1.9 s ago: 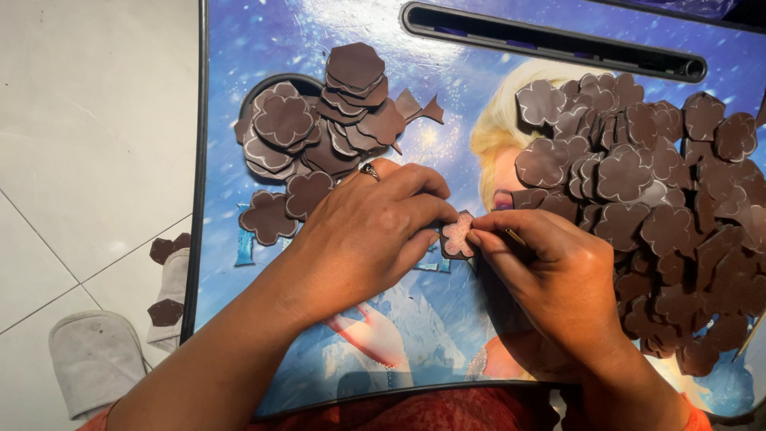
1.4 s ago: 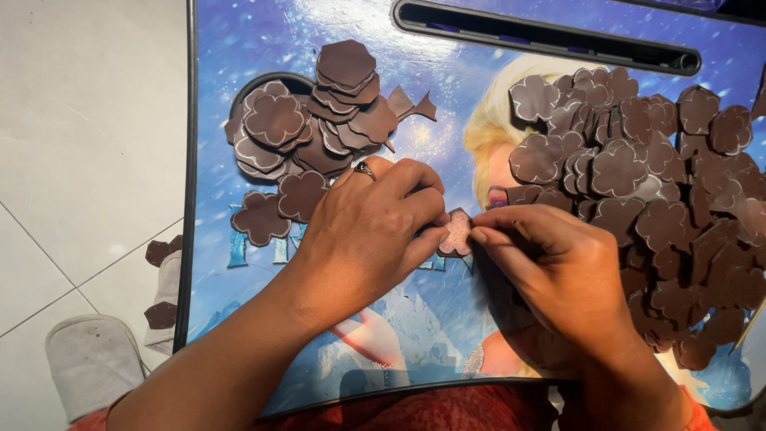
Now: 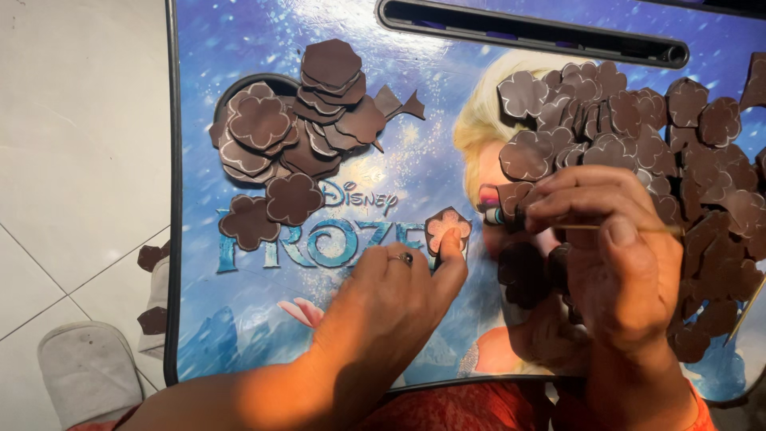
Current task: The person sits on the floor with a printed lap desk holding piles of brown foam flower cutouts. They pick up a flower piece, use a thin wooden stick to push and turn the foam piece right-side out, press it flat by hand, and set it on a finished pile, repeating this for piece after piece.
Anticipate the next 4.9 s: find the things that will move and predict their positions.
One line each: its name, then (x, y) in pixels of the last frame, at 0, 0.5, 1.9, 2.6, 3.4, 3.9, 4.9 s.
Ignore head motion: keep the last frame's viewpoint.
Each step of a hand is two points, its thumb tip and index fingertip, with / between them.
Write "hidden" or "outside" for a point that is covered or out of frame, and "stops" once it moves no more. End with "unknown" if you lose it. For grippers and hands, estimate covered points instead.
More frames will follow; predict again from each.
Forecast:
pink and brown flower template: (449, 230) (458, 225) (467, 225) (465, 226) (468, 226) (462, 228) (455, 224)
thin wooden stick: (598, 227) (510, 266) (506, 258) (503, 243) (511, 235) (520, 225) (528, 228)
brown foam flower piece: (448, 232) (457, 227) (466, 226) (464, 227) (467, 226) (461, 228) (453, 225)
left hand: (407, 288)/(423, 256) (432, 297)/(434, 276) (428, 300)/(403, 290) (418, 305)/(418, 294) (418, 315)/(420, 288) (377, 303)/(400, 272) (412, 288)/(436, 235)
right hand: (603, 211)/(548, 212) (488, 255)/(480, 254) (479, 247)/(476, 246) (484, 233)/(479, 229) (491, 223)/(489, 227) (507, 210)/(501, 218) (513, 206)/(508, 219)

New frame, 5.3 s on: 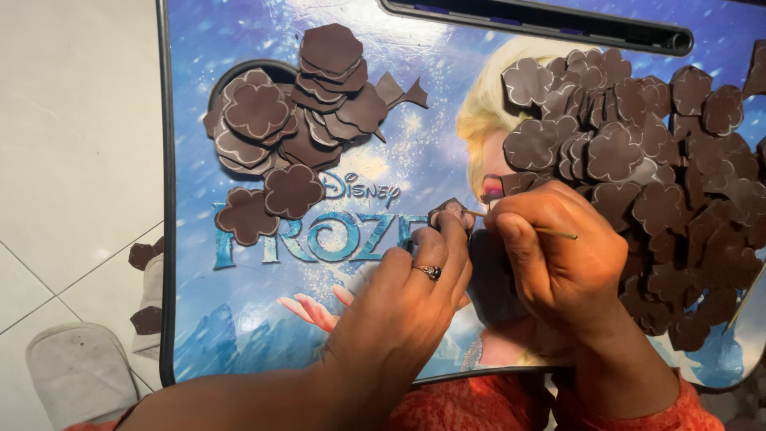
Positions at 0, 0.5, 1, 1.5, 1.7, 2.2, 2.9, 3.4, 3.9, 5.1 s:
thin wooden stick: (524, 225) (518, 228) (514, 245) (513, 244) (512, 250) (502, 262) (503, 260) (538, 245) (502, 241) (506, 229)
left hand: (448, 290)/(441, 228) (449, 295)/(447, 224) (442, 290)/(451, 218) (443, 239)/(450, 226) (450, 239)/(448, 229) (438, 240)/(443, 229) (438, 240)/(443, 230) (425, 268)/(443, 232) (432, 292)/(437, 251) (434, 286)/(444, 239)
right hand: (501, 208)/(501, 213) (498, 212)/(497, 220) (489, 232)/(492, 234) (489, 231)/(491, 235) (488, 241)/(490, 240) (472, 251)/(475, 250) (475, 248)/(479, 248) (518, 232)/(507, 232) (484, 234)/(480, 231) (493, 217)/(487, 216)

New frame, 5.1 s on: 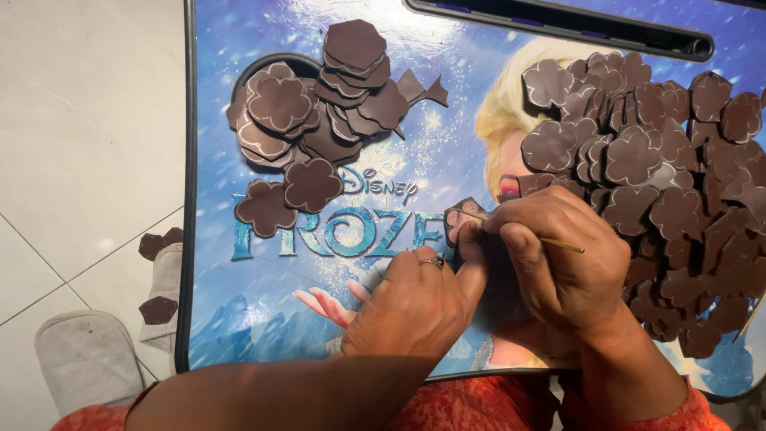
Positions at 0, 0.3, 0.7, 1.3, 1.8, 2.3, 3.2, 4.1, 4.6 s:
pink and brown flower template: (464, 220) (465, 221) (458, 208) (411, 110) (442, 142) (484, 208) (457, 197) (486, 184) (554, 159)
thin wooden stick: (521, 230) (542, 218) (610, 209) (477, 175) (457, 223) (468, 223) (486, 222) (516, 220) (510, 221)
brown foam flower piece: (464, 221) (465, 222) (465, 211) (451, 151) (437, 214) (693, 170) (687, 180) stops
brown foam pentagon piece: (354, 43) (354, 43) (354, 43) (354, 43) (354, 43) (354, 43) (359, 27) (365, 44) (467, 185)
left hand: (443, 286)/(455, 239) (447, 276)/(454, 237) (461, 226)/(450, 192) (415, 125)/(398, 118) (435, 153)/(426, 140) (472, 216)/(478, 198) (365, 64)/outside (368, 94)/outside (445, 192)/(456, 156)
right hand: (508, 218)/(501, 216) (535, 210)/(525, 209) (588, 196)/(561, 181) (458, 187)/(477, 139) (441, 226)/(454, 197) (644, 167)/(669, 137) (473, 216)/(472, 189) (496, 200)/(504, 170) (569, 172)/(574, 150)

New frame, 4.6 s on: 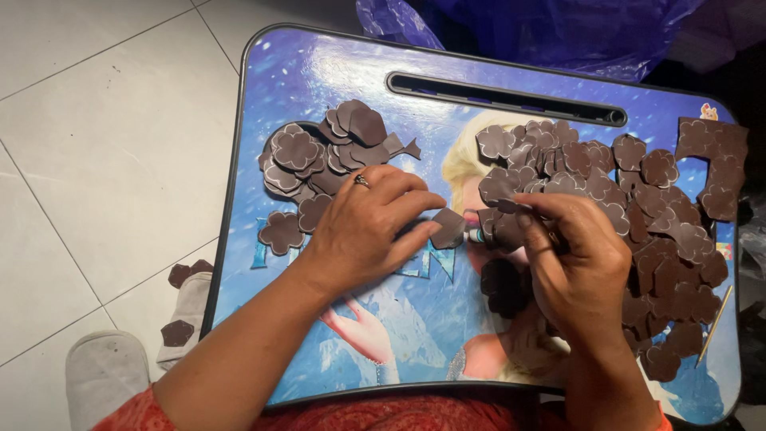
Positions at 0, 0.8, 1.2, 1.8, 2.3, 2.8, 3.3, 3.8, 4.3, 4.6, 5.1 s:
pink and brown flower template: (512, 206) (453, 216) (442, 214) (465, 206) (463, 236) (426, 232) (421, 243) stops
thin wooden stick: (483, 257) (474, 258) (457, 257) (484, 249) (505, 239) (485, 217) (472, 232) (471, 232) (469, 234) (467, 235) (480, 239)
brown foam pentagon piece: (446, 227) (170, 252) (176, 274) (185, 306) stops
brown foam flower piece: (367, 126) (367, 126) (367, 122) (424, 190) (404, 232) (413, 239) (416, 245) stops
left hand: (428, 233)/(434, 203) (168, 266)/(163, 236) (351, 140)/(355, 113) (411, 190)/(406, 165) (403, 263)/(397, 210) (405, 263)/(399, 224) (395, 264)/(396, 232) (399, 254)/(393, 231) (401, 253)/(394, 232) (414, 254)/(400, 230) (410, 254)/(396, 241)
right hand: (525, 216)/(526, 199) (463, 230)/(462, 213) (447, 236)/(448, 215) (472, 223)/(476, 197) (486, 243)/(480, 227) (446, 234)/(447, 222) (437, 245)/(441, 231) (436, 246)/(437, 231) (434, 246)/(433, 229) (434, 247)/(433, 230) (450, 249)/(446, 232)

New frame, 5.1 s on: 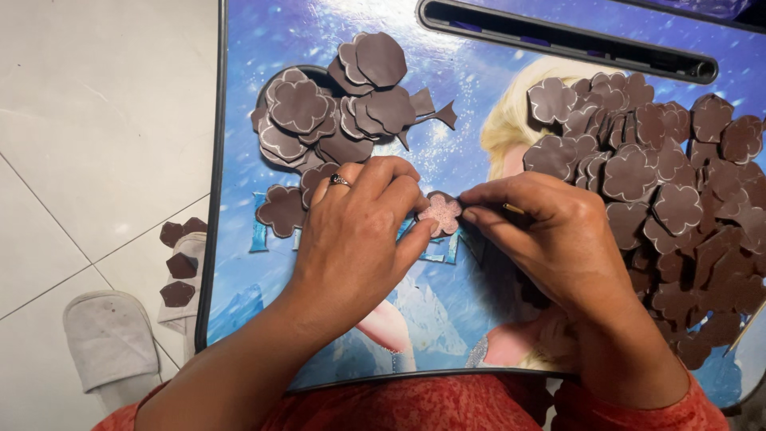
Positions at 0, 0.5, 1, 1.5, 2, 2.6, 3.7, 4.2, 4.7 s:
thin wooden stick: (512, 208) (495, 220) (560, 222) (489, 232) (489, 233) (491, 212) (501, 202) (508, 206) (503, 221)
brown foam flower piece: (439, 213) (441, 219) (442, 212) (451, 208) (451, 209) (449, 208) (444, 211) (443, 214) (453, 205)
left hand: (431, 223)/(416, 208) (433, 229)/(434, 205) (430, 269)/(440, 220) (351, 289)/(395, 287) (343, 295)/(400, 286) (426, 275)/(443, 222) (418, 274)/(440, 221) (429, 269)/(438, 221) (431, 241)/(443, 211)
right hand: (476, 218)/(473, 197) (468, 222)/(464, 203) (532, 207)/(506, 197) (463, 222)/(458, 219) (465, 222)/(462, 219) (470, 198)/(469, 201) (476, 190)/(478, 193) (488, 196)/(490, 202) (482, 211)/(486, 212)

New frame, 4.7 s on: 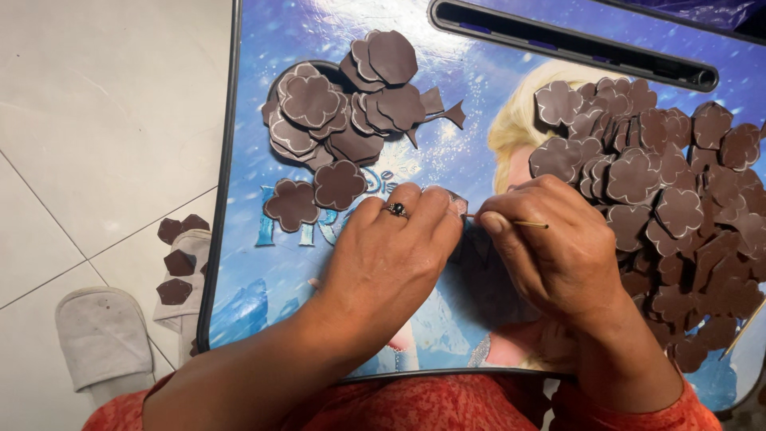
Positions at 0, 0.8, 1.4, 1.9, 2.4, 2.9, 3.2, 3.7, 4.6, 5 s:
pink and brown flower template: (456, 207) (453, 210) (453, 212) (454, 213) (454, 212) (451, 206) (452, 206) (453, 207) (449, 206) (437, 204)
thin wooden stick: (507, 221) (502, 235) (509, 228) (500, 241) (490, 249) (501, 241) (489, 235) (491, 237) (573, 199) (508, 195)
brown foam flower piece: (457, 205) (455, 209) (456, 211) (456, 211) (457, 210) (450, 209) (451, 209) (452, 209) (449, 207) (447, 220)
left hand: (434, 241)/(447, 211) (423, 225)/(447, 204) (430, 224)/(449, 207) (444, 218)/(445, 209) (437, 218)/(446, 206) (367, 277)/(396, 286) (331, 287)/(390, 286) (335, 290)/(393, 288) (434, 249)/(450, 216) (447, 208)/(436, 183)
right hand: (487, 212)/(490, 212) (474, 230)/(479, 226) (485, 223)/(488, 224) (469, 231)/(472, 227) (463, 242)/(464, 236) (473, 228)/(472, 227) (461, 223)/(462, 221) (463, 225)/(463, 225) (563, 186)/(540, 193) (556, 182)/(529, 191)

